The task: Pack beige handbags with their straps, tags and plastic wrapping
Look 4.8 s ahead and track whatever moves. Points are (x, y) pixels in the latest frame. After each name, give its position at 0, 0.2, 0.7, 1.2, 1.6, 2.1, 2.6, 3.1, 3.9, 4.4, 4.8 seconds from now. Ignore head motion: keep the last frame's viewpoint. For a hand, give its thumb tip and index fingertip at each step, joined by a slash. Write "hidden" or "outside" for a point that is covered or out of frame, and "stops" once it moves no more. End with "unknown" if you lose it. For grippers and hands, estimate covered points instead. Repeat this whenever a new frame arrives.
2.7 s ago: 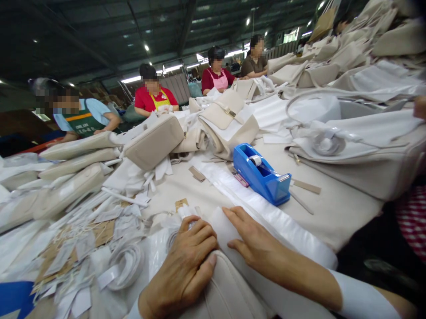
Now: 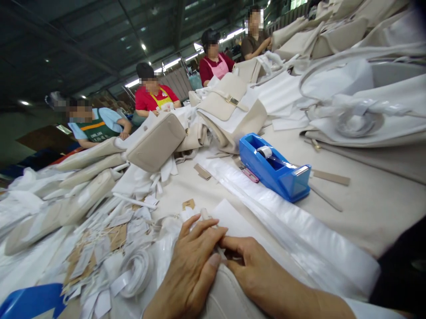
beige handbag: (223, 300) (228, 293) (215, 287) (204, 286) (201, 289) (209, 289) (219, 287) (219, 292) (219, 297) (220, 306) outside
white foam wrapping strip: (256, 244) (245, 231) (268, 270) (261, 272) (253, 273) (256, 273) (253, 244) (253, 263) (257, 266) (260, 268) (249, 264)
left hand: (213, 256)/(229, 239) (213, 252)/(218, 268) (192, 255)/(202, 275) (176, 259)/(189, 279) (172, 260)/(187, 280) (182, 256)/(194, 279) (204, 242)/(210, 263) (201, 246)/(206, 266) (203, 246)/(209, 265) (214, 245)/(221, 252) (221, 249)/(227, 254)
right hand: (220, 265)/(208, 263) (232, 265)/(219, 270) (218, 238)/(217, 244) (192, 247)/(206, 237) (189, 248)/(192, 244) (197, 245)/(202, 227) (214, 262)/(199, 259) (230, 233)/(225, 214) (227, 228)/(209, 216) (212, 224)/(205, 211) (291, 272)/(244, 242)

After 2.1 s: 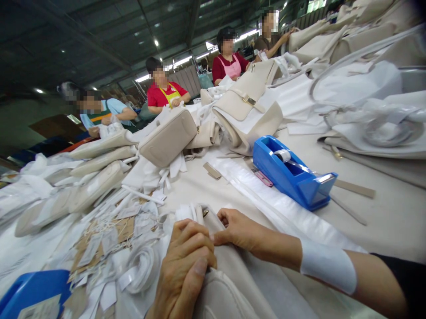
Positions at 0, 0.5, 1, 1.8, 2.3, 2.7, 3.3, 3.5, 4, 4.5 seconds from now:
beige handbag: (226, 294) (236, 293) (239, 299) (239, 304) (239, 313) outside outside outside (242, 274) hidden
white foam wrapping strip: (274, 282) (270, 250) (266, 269) (273, 274) (274, 275) (268, 271) (255, 256) (245, 248) (225, 223) (222, 223)
left hand: (203, 257)/(212, 282) (222, 244)/(228, 266) (220, 247)/(223, 269) (221, 248)/(227, 269) (232, 248)/(237, 255) (238, 252)/(242, 258) (237, 255)/(244, 260) (238, 256)/(243, 263) (240, 260)/(239, 259) (242, 257)/(236, 256)
right hand: (210, 245)/(215, 227) (229, 265)/(212, 260) (242, 236)/(236, 215) (240, 230)/(221, 216) (223, 224)/(216, 210) (315, 285)/(263, 248) (295, 298)/(270, 286) (277, 293)/(259, 278) (248, 278)/(244, 254) (244, 270)/(255, 264)

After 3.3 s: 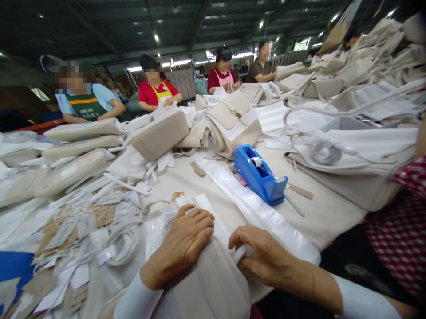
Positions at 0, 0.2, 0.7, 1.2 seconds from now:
beige handbag: (200, 291) (200, 288) (214, 243) hidden
white foam wrapping strip: (225, 235) (219, 229) (205, 210) (203, 210)
right hand: (249, 262)/(234, 254) (237, 260)/(226, 249) (218, 250)/(217, 234) (216, 245)/(225, 241)

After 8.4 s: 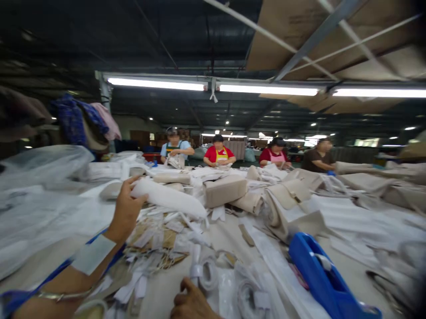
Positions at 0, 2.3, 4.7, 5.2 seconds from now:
white foam wrapping strip: (170, 198) outside hidden hidden
left hand: (148, 194)/(139, 177) outside unknown

